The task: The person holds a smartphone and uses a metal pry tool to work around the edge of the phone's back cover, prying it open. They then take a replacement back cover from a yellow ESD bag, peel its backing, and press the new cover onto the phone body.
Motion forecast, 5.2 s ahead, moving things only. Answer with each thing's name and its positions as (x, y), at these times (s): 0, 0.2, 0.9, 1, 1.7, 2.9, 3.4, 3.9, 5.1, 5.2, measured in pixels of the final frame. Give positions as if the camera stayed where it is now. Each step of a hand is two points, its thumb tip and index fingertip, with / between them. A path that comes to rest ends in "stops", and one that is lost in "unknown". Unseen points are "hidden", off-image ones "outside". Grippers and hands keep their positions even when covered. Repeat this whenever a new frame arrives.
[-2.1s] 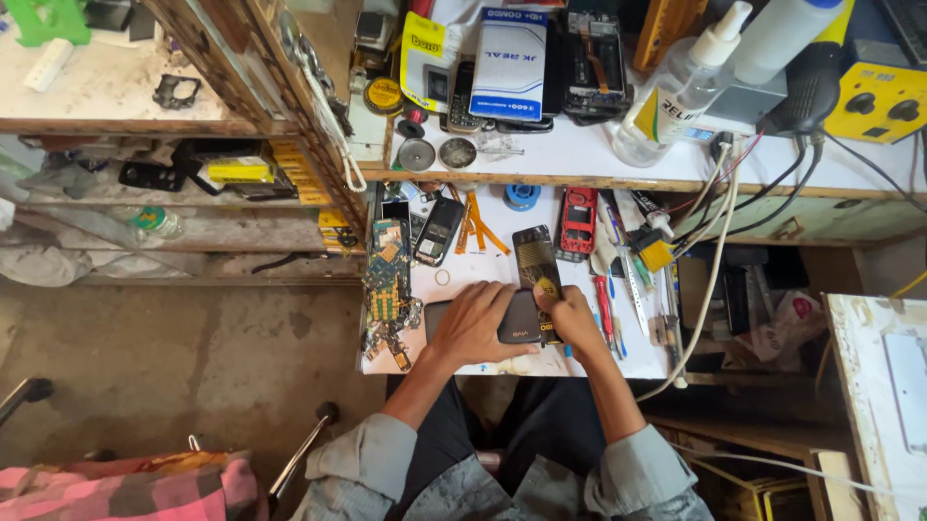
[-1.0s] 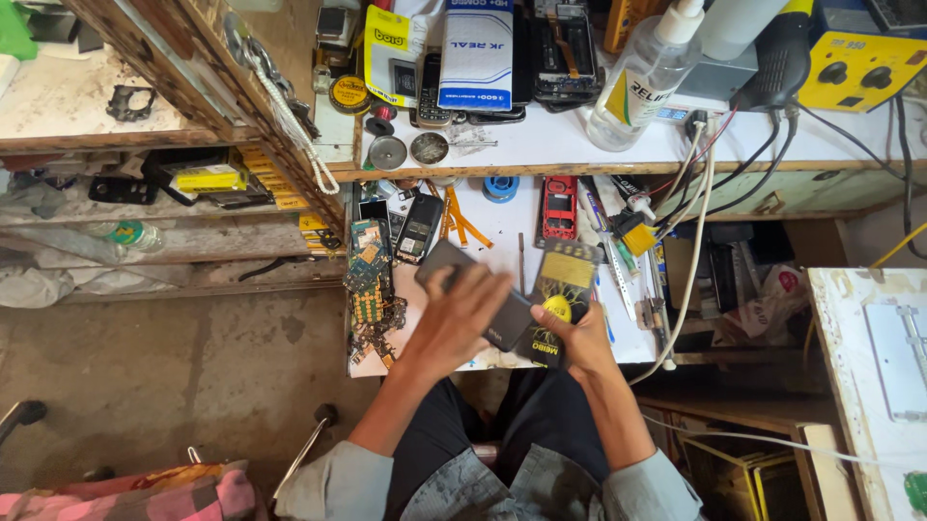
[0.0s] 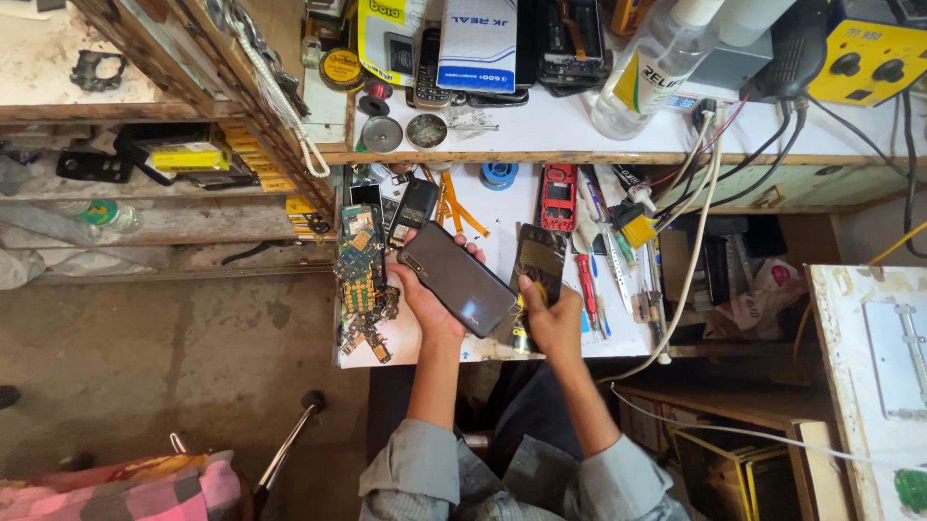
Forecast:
dark grey smartphone: (458, 278) (463, 281) (468, 280) (471, 284) (468, 284) (483, 291) (487, 293) (496, 300) (470, 285) (469, 287)
black and yellow plastic card: (533, 287) (538, 294) (533, 297) (530, 284) (534, 286) (524, 278) (531, 287) (543, 289) (550, 333) (551, 333)
left hand: (385, 259)/(416, 225) (394, 260)/(424, 226) (404, 251)/(437, 223) (406, 252)/(439, 225) (405, 245)/(440, 221) (426, 244)/(456, 230) (434, 241)/(459, 228) (451, 237)/(475, 230) (404, 242)/(434, 221) (403, 243)/(433, 223)
right hand: (523, 279)/(527, 297) (528, 284)/(531, 306) (531, 285)/(530, 304) (529, 269)/(530, 288) (523, 283)/(525, 279) (517, 251)/(522, 259) (521, 267)/(521, 292) (530, 267)/(538, 291) (537, 318)/(542, 307) (537, 319)/(542, 309)

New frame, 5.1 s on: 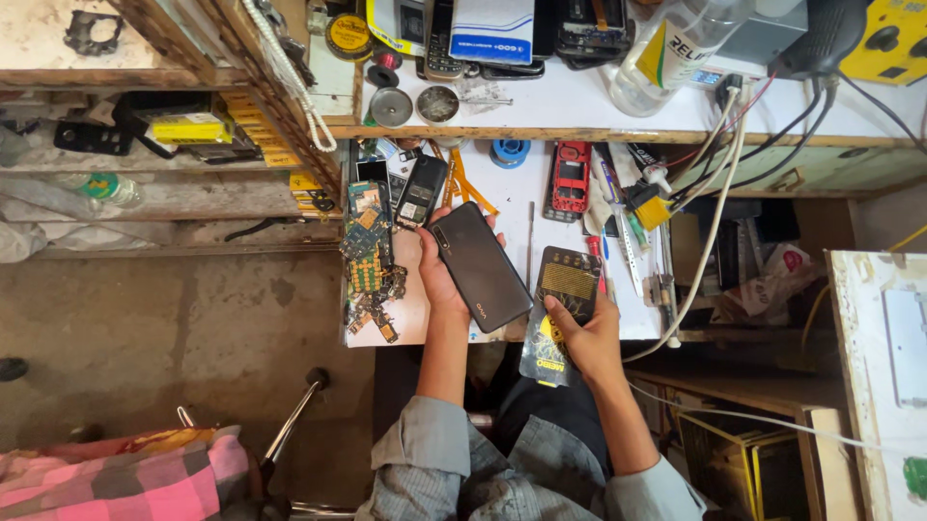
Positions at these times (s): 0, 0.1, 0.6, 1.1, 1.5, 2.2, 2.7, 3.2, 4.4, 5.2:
dark grey smartphone: (481, 266) (480, 268) (478, 269) (492, 275) (496, 275) (501, 283) (500, 283) (506, 285) (505, 293) (515, 271)
black and yellow plastic card: (561, 316) (561, 315) (558, 316) (538, 309) (537, 266) (541, 267) (540, 280) (546, 272) (542, 257) (559, 251)
left hand: (414, 221)/(445, 200) (414, 222)/(445, 202) (416, 225)/(445, 208) (436, 222)/(468, 212) (452, 217)/(477, 210) (486, 220)/(489, 213) (490, 219)/(495, 212) (494, 218)/(496, 211) (504, 224)/(506, 221) (538, 296)/(498, 240)
right hand: (547, 300)/(552, 289) (548, 301)/(552, 291) (547, 301)/(551, 293) (540, 276)/(536, 284) (537, 231)/(529, 235) (527, 247)/(523, 255) (529, 254)/(527, 267) (530, 246)/(532, 265) (526, 234)/(526, 239) (538, 238)/(543, 231)

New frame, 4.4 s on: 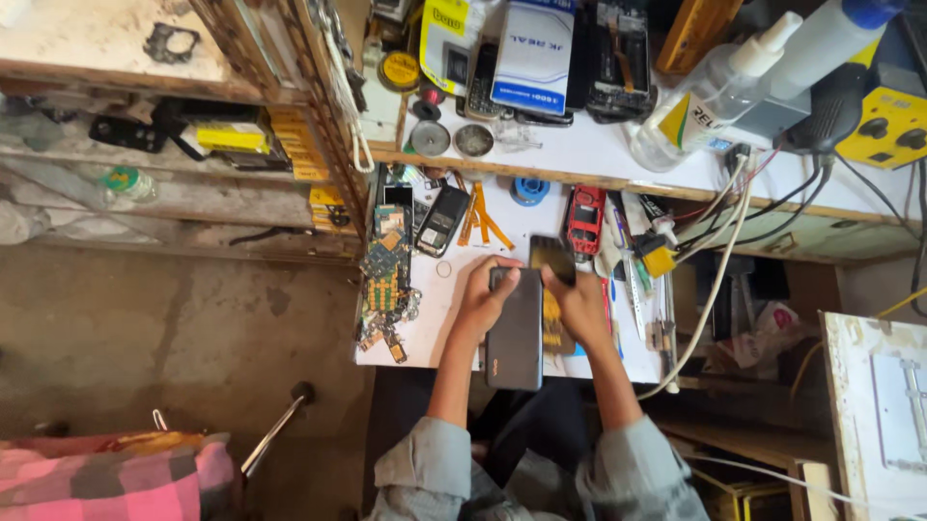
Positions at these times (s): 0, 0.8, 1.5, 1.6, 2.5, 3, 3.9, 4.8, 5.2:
dark grey smartphone: (516, 327) (526, 306) (518, 311) (518, 311) (517, 304) (520, 309) (529, 305) (498, 284) (511, 288)
black and yellow plastic card: (553, 295) (570, 291) (563, 293) (566, 294) (577, 282) (569, 293) (538, 355) (542, 320) (552, 304)
left hand: (521, 259)/(523, 257) (547, 332)/(513, 274) (528, 346)/(527, 282) (526, 345)/(528, 287) (513, 327)/(516, 292) (522, 329)/(519, 304) (544, 311)/(532, 287) (414, 258)/(439, 241) (459, 262)/(465, 256)
right hand: (540, 271)/(538, 276) (551, 276)/(556, 270) (544, 283)/(543, 279) (545, 284)/(544, 281) (566, 274)/(621, 238) (563, 286)/(600, 257) (521, 363)/(553, 309) (540, 307)/(558, 291) (548, 296)/(570, 278)

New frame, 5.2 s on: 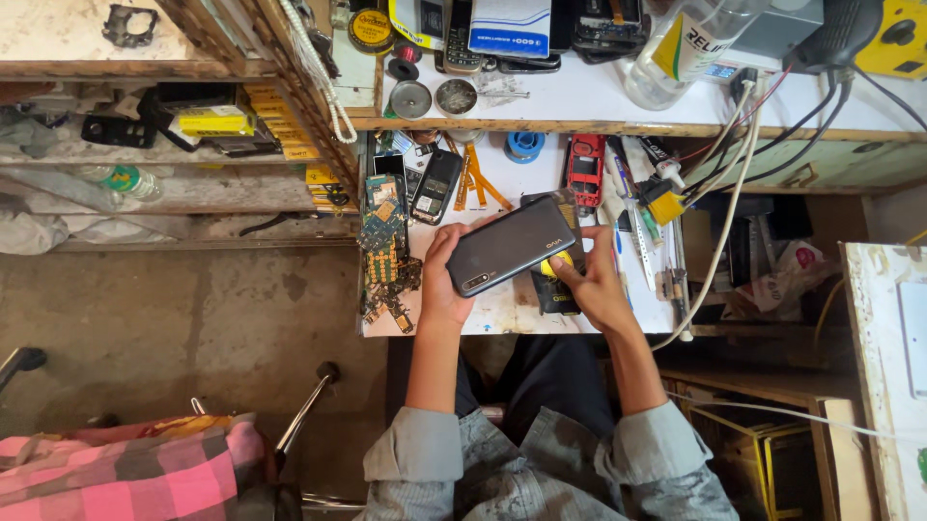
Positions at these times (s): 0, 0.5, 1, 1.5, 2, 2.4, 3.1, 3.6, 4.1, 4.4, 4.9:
dark grey smartphone: (510, 246) (494, 235) (504, 240) (507, 242) (505, 236) (518, 258) (494, 283) (497, 277) (497, 239) (502, 229) (502, 231)
black and yellow plastic card: (555, 259) (546, 256) (543, 261) (537, 266) (531, 273) (562, 293) (548, 301) (554, 290) (545, 254) stops
left hand: (454, 224)/(461, 217) (452, 226)/(461, 220) (458, 232)/(469, 228) (459, 231)/(468, 227) (456, 232)/(462, 225) (491, 265)/(488, 238) (480, 266)/(485, 234) (495, 264)/(494, 240) (489, 224)/(485, 202) (498, 225)/(485, 191) (499, 223)/(480, 187)
right hand: (551, 252)/(572, 230) (540, 246)/(541, 233) (534, 248)/(535, 255) (525, 254)/(523, 258) (521, 251)/(521, 258) (550, 282)/(542, 276) (529, 297)/(531, 289) (533, 287)/(534, 283) (529, 245)/(529, 240) (527, 239)/(527, 235) (524, 244)/(524, 243)

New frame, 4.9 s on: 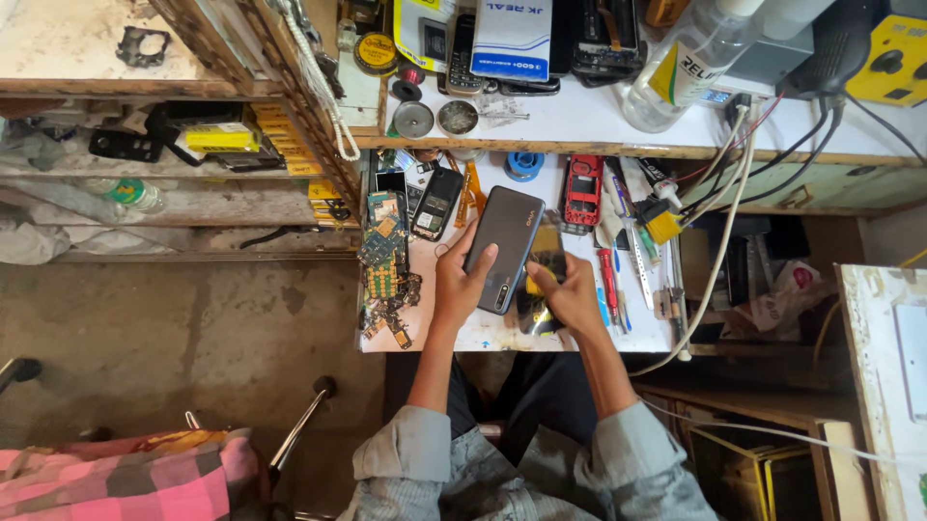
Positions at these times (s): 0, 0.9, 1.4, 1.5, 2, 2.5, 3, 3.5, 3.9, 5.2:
right hand: (524, 262)/(524, 261) (529, 270)/(529, 261) (525, 291)/(525, 282) (520, 282)/(523, 279) (519, 270)/(522, 282) (518, 266)/(518, 275) (519, 266)/(522, 272) (519, 277)/(519, 282) stops

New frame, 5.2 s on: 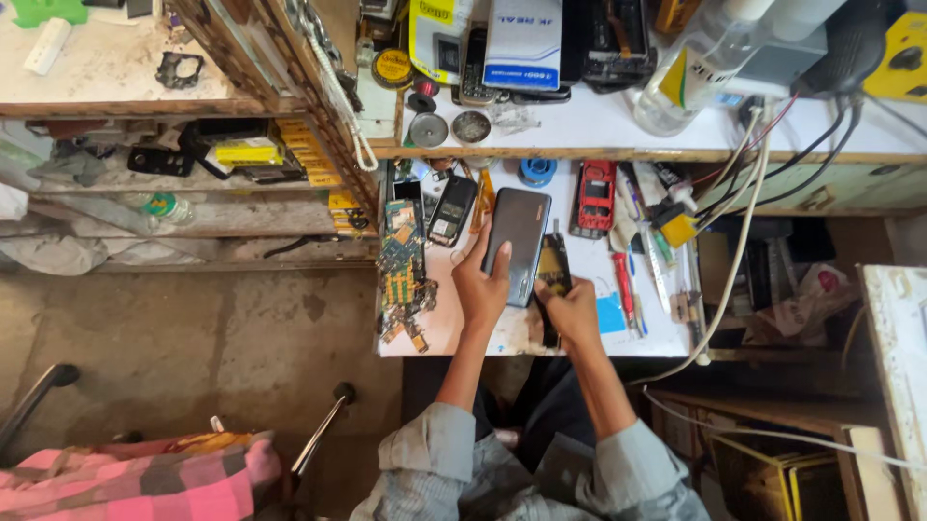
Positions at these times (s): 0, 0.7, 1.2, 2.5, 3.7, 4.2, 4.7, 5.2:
black and yellow plastic card: (553, 287) (553, 328) (554, 355) (548, 339) (551, 351) (544, 344) (546, 351) (529, 359)
right hand: (532, 282)/(531, 290) (539, 278)/(536, 264) (535, 290)/(538, 288) (537, 274)/(539, 276) (536, 280)/(538, 283) (534, 281)/(533, 283) (534, 282)/(534, 286) (524, 294)/(526, 293)

